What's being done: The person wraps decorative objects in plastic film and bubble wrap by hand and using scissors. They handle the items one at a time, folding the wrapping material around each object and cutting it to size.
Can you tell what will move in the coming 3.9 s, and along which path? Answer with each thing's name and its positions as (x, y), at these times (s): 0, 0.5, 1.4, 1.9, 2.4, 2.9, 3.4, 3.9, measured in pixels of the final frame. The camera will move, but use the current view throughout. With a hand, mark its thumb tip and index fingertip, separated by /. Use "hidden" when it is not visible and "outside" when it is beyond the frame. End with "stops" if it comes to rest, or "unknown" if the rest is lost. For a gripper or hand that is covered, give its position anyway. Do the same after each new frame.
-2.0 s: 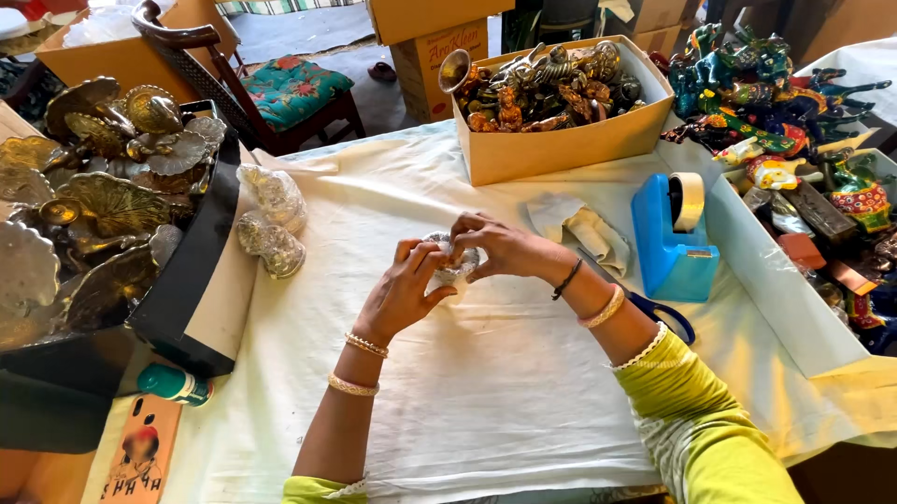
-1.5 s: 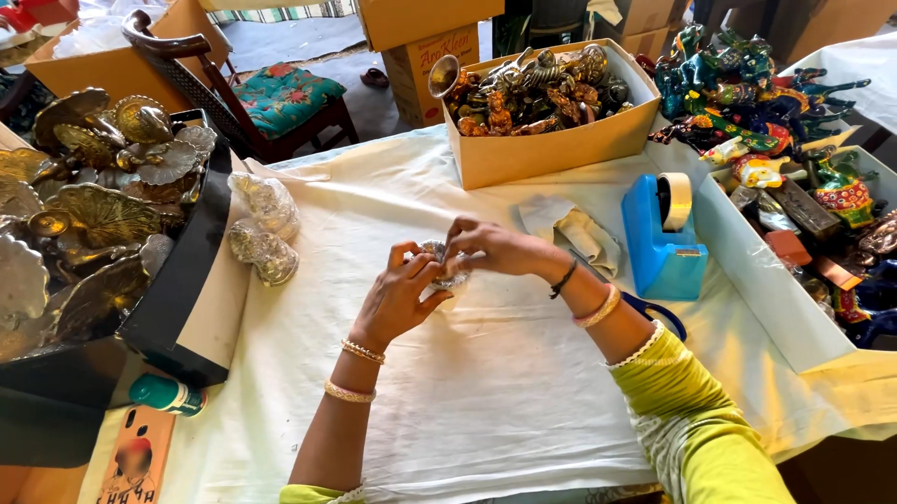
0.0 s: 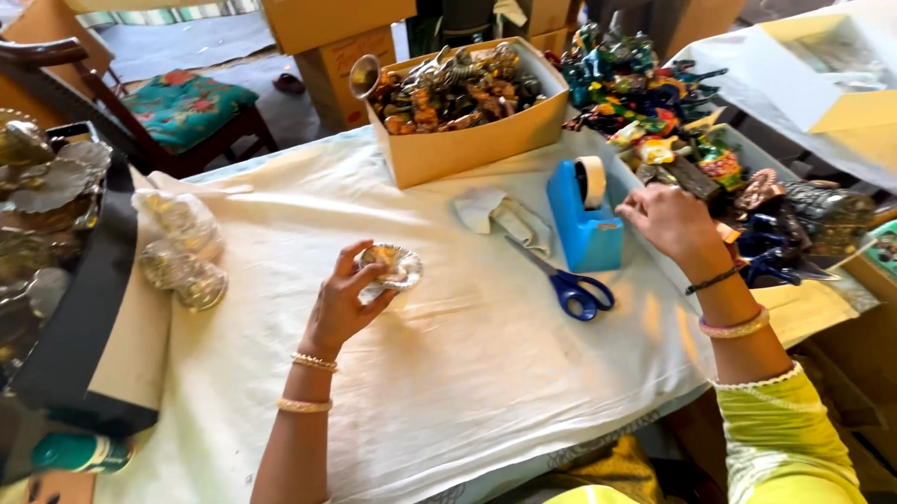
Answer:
strip of clear tape: hidden (606, 210) (621, 234) (622, 241) (586, 257) (401, 262) hidden hidden
right hand: (621, 207)/(629, 207) (609, 214)/(618, 212) (633, 240)/(643, 236) (632, 249)/(629, 253) (593, 250)/(596, 251) (400, 263)/(414, 258) (403, 279)/(412, 256) (415, 279)/(423, 252)

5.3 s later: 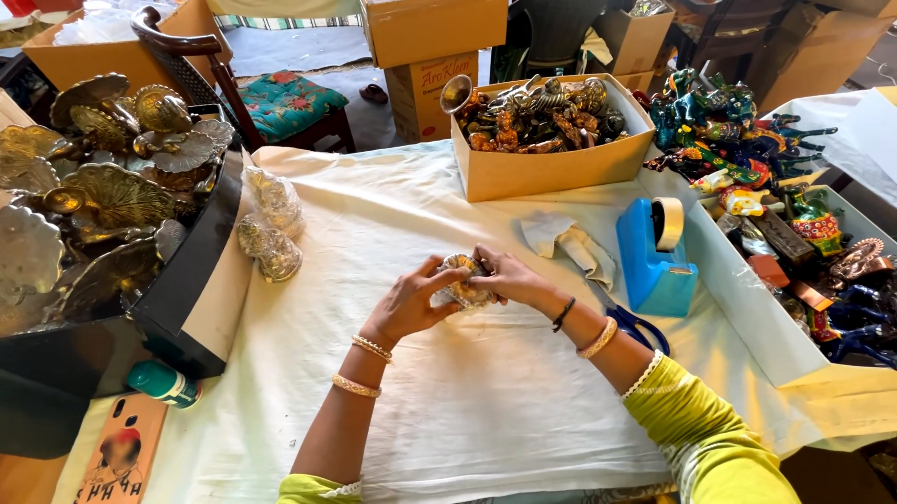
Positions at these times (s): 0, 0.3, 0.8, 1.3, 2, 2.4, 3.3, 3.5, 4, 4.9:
plastic-wrapped metal figurine: (467, 281) (459, 281) (463, 285) (459, 284) (459, 284) (460, 284) (465, 288) (462, 281) (468, 286) (436, 279)
strip of clear tape: hidden hidden hidden (676, 240) (681, 287) (675, 303) (457, 260) hidden hidden hidden
left hand: (461, 307)/(467, 272) (454, 306)/(454, 275) (457, 307)/(456, 279) (455, 305)/(455, 277) (456, 306)/(454, 277) (457, 304)/(455, 276) (458, 307)/(459, 276) (458, 303)/(459, 272) (461, 309)/(460, 280) (422, 271)/(415, 257)
right hand: (466, 281)/(479, 270) (516, 261)/(517, 253) (680, 257)/(695, 258) (691, 244)/(688, 245) (690, 294)/(692, 297) (672, 304)/(678, 305) (461, 268)/(462, 258) (459, 270)/(457, 252) (470, 268)/(475, 266) (477, 257)/(467, 230)

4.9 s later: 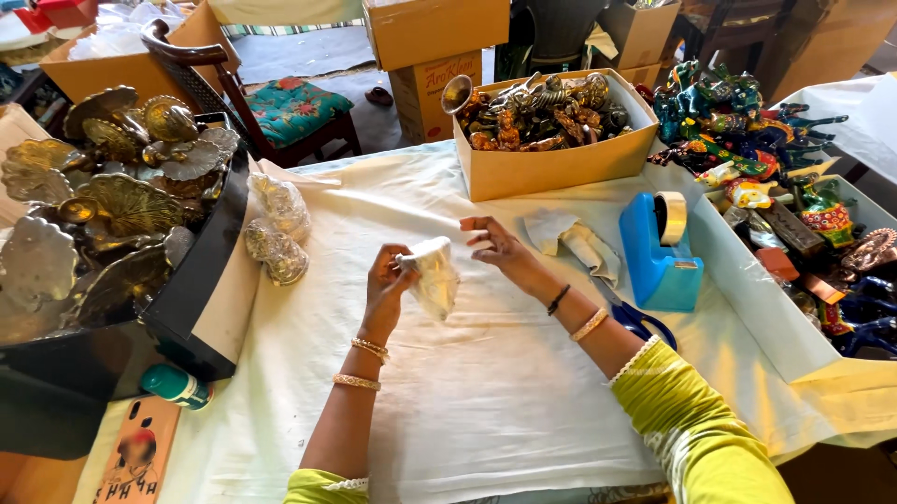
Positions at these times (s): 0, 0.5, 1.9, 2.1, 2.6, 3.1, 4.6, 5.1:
plastic-wrapped metal figurine: (433, 276) (436, 275) (435, 268) (431, 266) (392, 263) (266, 294) (269, 301) (269, 301)
left hand: (419, 269)/(412, 255) (413, 270)/(434, 259) (444, 290)/(416, 263) (439, 289)/(422, 268) (400, 278)/(382, 264) (284, 309)/(245, 301) (344, 412)/(305, 381) (427, 337)/(421, 326)
right hand: (473, 253)/(462, 226) (455, 255)/(442, 235) (451, 273)/(453, 273) (449, 272)/(449, 271) (455, 273)/(453, 275) (455, 276)/(453, 276) (500, 246)/(499, 251) (514, 243)/(517, 239)

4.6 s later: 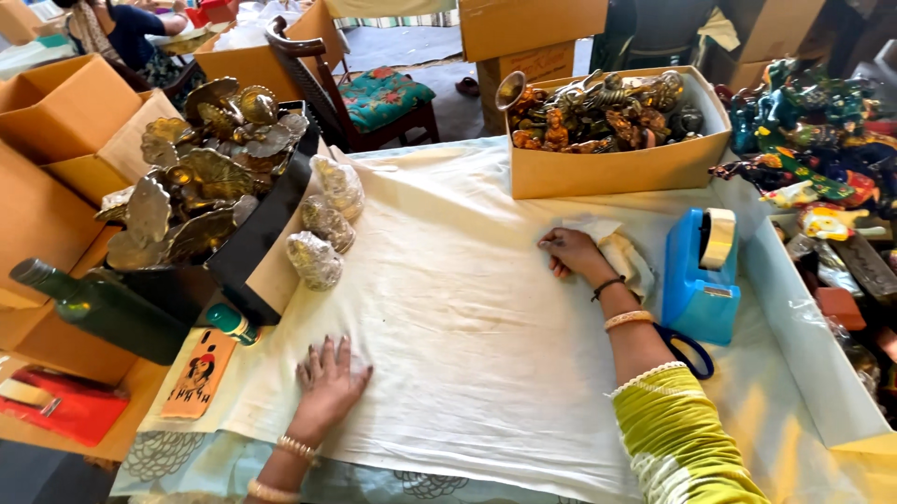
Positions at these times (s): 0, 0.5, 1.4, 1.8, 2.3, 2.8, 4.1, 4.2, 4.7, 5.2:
off-white cloth rag: (619, 252) (623, 253) (622, 255) (630, 269) (612, 263) (636, 276) (644, 282) stops
brass peacock figurine: (146, 211) (146, 211) (146, 211) (146, 211) (146, 211) (146, 211) (142, 187) (141, 181) (142, 165) (134, 154)
left hand: (370, 369)/(343, 336) (440, 315)/(439, 305) (590, 140)/(589, 129) (686, 192)/(689, 188) (476, 222)/(478, 219) (287, 208)/(290, 202) (173, 187)/(161, 160) (174, 185)/(170, 156) (181, 174)/(177, 162) (168, 166)/(172, 142)
right hand: (542, 243)/(541, 248) (557, 242)/(562, 239) (559, 240)/(564, 235) (556, 235)/(559, 228) (553, 235)/(560, 216) (575, 243)/(573, 229) (581, 249)/(578, 234) stops

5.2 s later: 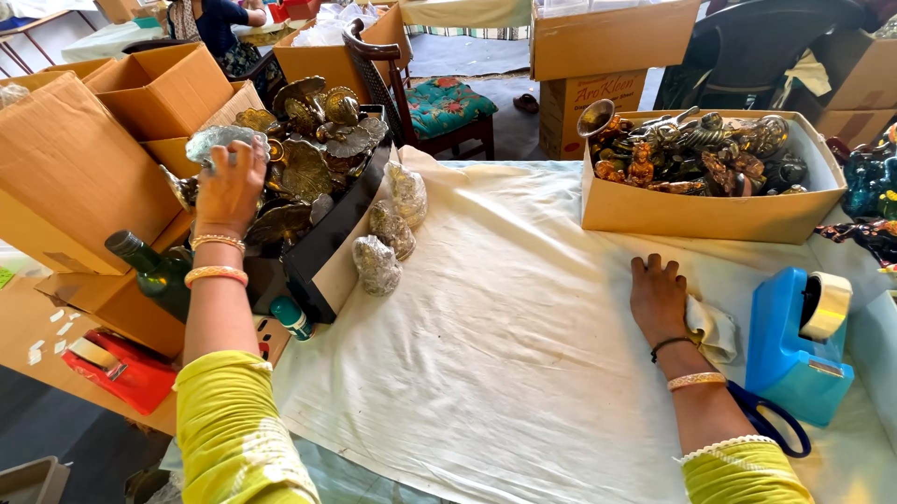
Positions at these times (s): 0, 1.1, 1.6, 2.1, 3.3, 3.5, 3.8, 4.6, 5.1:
off-white cloth rag: (711, 328) (711, 327) (709, 326) (675, 299) (347, 183) (341, 180) (326, 165) (329, 181) (459, 227)
brass peacock figurine: (221, 147) (208, 179) (214, 183) (231, 189) (220, 174) (211, 174) (199, 169) (176, 191) (294, 223)
brass peacock figurine: (301, 167) (301, 167) (301, 167) (301, 167) (306, 155) (295, 148) (280, 136) (258, 160) (386, 212)
left hand: (246, 159)/(254, 137) (233, 170)/(232, 153) (227, 187)/(217, 163) (257, 211)/(220, 164) (244, 206)/(234, 142) (243, 209)/(220, 143) (247, 200)/(201, 136) (233, 212)/(199, 161) (349, 248)/(322, 193)
right hand: (642, 283)/(642, 267) (642, 282)/(641, 267) (642, 282)/(641, 267) (589, 259)/(598, 266) (331, 151)/(337, 135) (326, 147)/(334, 142) (309, 131)/(314, 123) (306, 147)/(306, 135) (429, 189)/(441, 176)

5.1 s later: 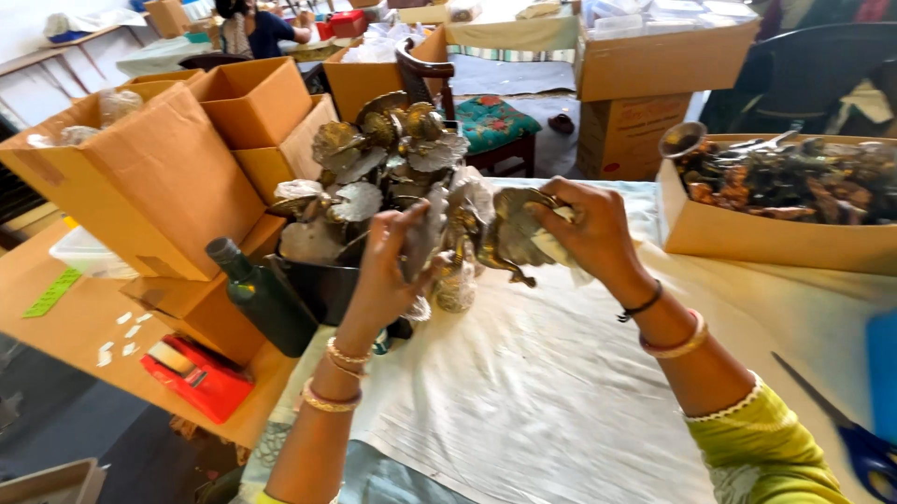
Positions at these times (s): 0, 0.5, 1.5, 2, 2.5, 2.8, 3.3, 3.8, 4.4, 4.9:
off-white cloth rag: (558, 246) (670, 318) (709, 290) (702, 292) (657, 315) (634, 327) (638, 328) (627, 326) (627, 328) (611, 327)
brass peacock figurine: (428, 235) (558, 286) (575, 273) (542, 273) (526, 287) (538, 291) stops
brass peacock figurine: (507, 228) (623, 294) (667, 259) (655, 259) (605, 269) (593, 277) (588, 293) (383, 152) (373, 193) (377, 192)
left hand: (440, 261)/(423, 204) (566, 288)/(560, 260) (574, 292)/(571, 245) (539, 273)/(538, 251) (514, 285)/(512, 271) (492, 266)/(492, 240) (581, 303)/(575, 267) (382, 158)/(363, 140) (367, 199)/(344, 185) (353, 193)/(336, 168)
right hand: (530, 207)/(542, 194) (639, 264)/(636, 262) (695, 235)/(699, 231) (692, 236)/(690, 233) (638, 245)/(637, 244) (624, 249)/(620, 249) (638, 253)/(616, 249) (645, 252)/(625, 267) (639, 265)/(623, 279) (624, 331)/(605, 305)

